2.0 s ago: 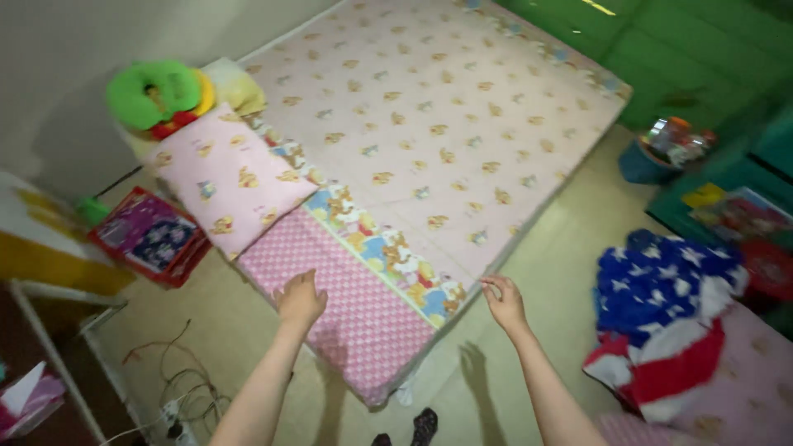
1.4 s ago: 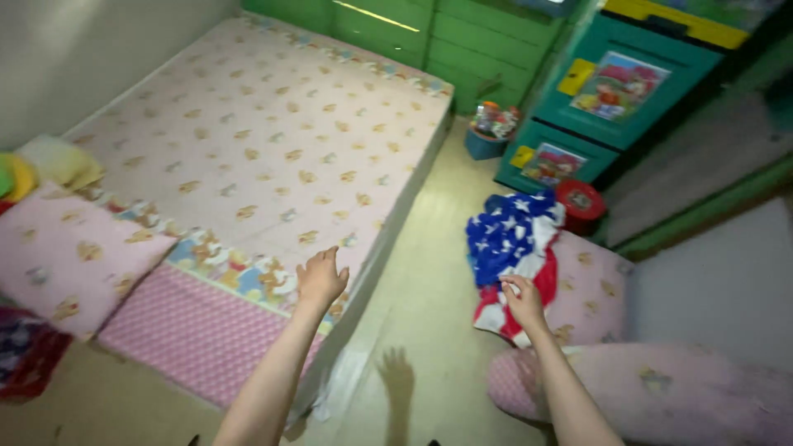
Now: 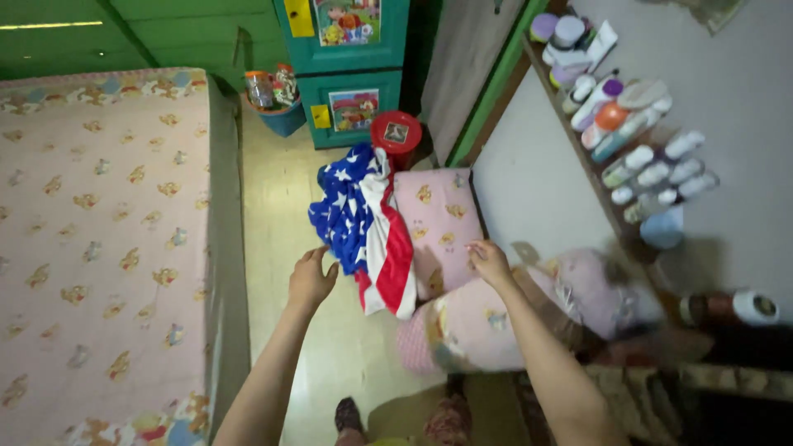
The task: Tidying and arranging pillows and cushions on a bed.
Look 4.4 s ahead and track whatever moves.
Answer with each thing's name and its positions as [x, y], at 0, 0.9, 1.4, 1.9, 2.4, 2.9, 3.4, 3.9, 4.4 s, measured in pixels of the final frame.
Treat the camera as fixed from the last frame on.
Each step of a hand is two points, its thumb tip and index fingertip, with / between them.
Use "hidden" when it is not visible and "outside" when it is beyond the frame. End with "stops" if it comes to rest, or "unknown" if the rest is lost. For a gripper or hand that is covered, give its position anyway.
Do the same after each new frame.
pink cartoon-print pillow: [436, 229] [436, 229] [436, 229] [433, 225] [440, 217] [449, 186] [394, 257] [341, 399] outside
left hand: [336, 264]/[326, 244] [375, 248]/[366, 240] [383, 268]/[378, 265] [379, 287]/[373, 283] [406, 280]/[399, 276] [403, 258]/[392, 254] [303, 282]/[294, 273] [282, 325]/[279, 328] [201, 406]/[217, 418]
right hand: [467, 249]/[465, 246] [441, 232]/[448, 222] [421, 257]/[426, 252] [434, 252]/[434, 250] [445, 222]/[448, 223] [455, 163]/[459, 166] [396, 183]/[404, 188] [350, 239]/[336, 237] [263, 373]/[232, 330]

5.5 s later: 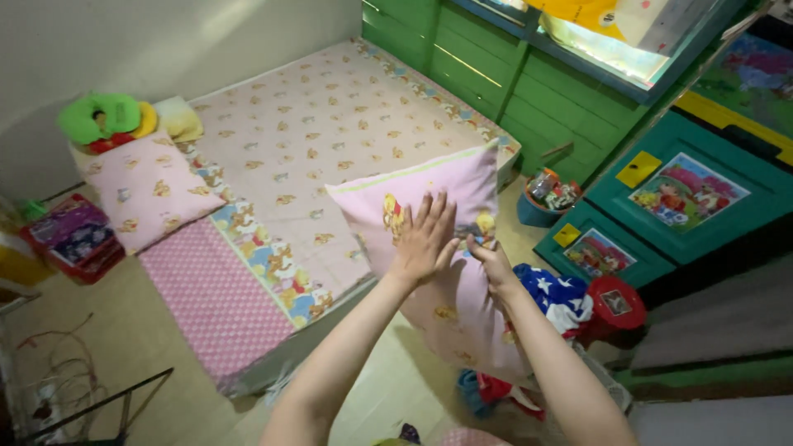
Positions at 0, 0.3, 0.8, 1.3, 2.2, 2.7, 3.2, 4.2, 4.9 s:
pink cartoon-print pillow: [440, 260] [473, 260] [486, 237] [473, 197] [397, 214] [395, 223] [420, 198] [436, 236] [451, 227]
left hand: [456, 240]/[448, 201] [418, 238]/[410, 210] [513, 218]/[496, 176] [368, 214]/[364, 210] [374, 180]/[383, 179] [351, 166]/[370, 173] [388, 163]/[397, 164] [454, 207]/[443, 176] [429, 191]/[421, 166]
right hand: [469, 235]/[467, 228] [537, 244]/[531, 230] [531, 213]/[525, 212] [560, 191]/[555, 167] [379, 207]/[385, 174] [467, 238]/[481, 233] [466, 260]/[474, 249] [494, 181]/[488, 178] [521, 165]/[519, 165]

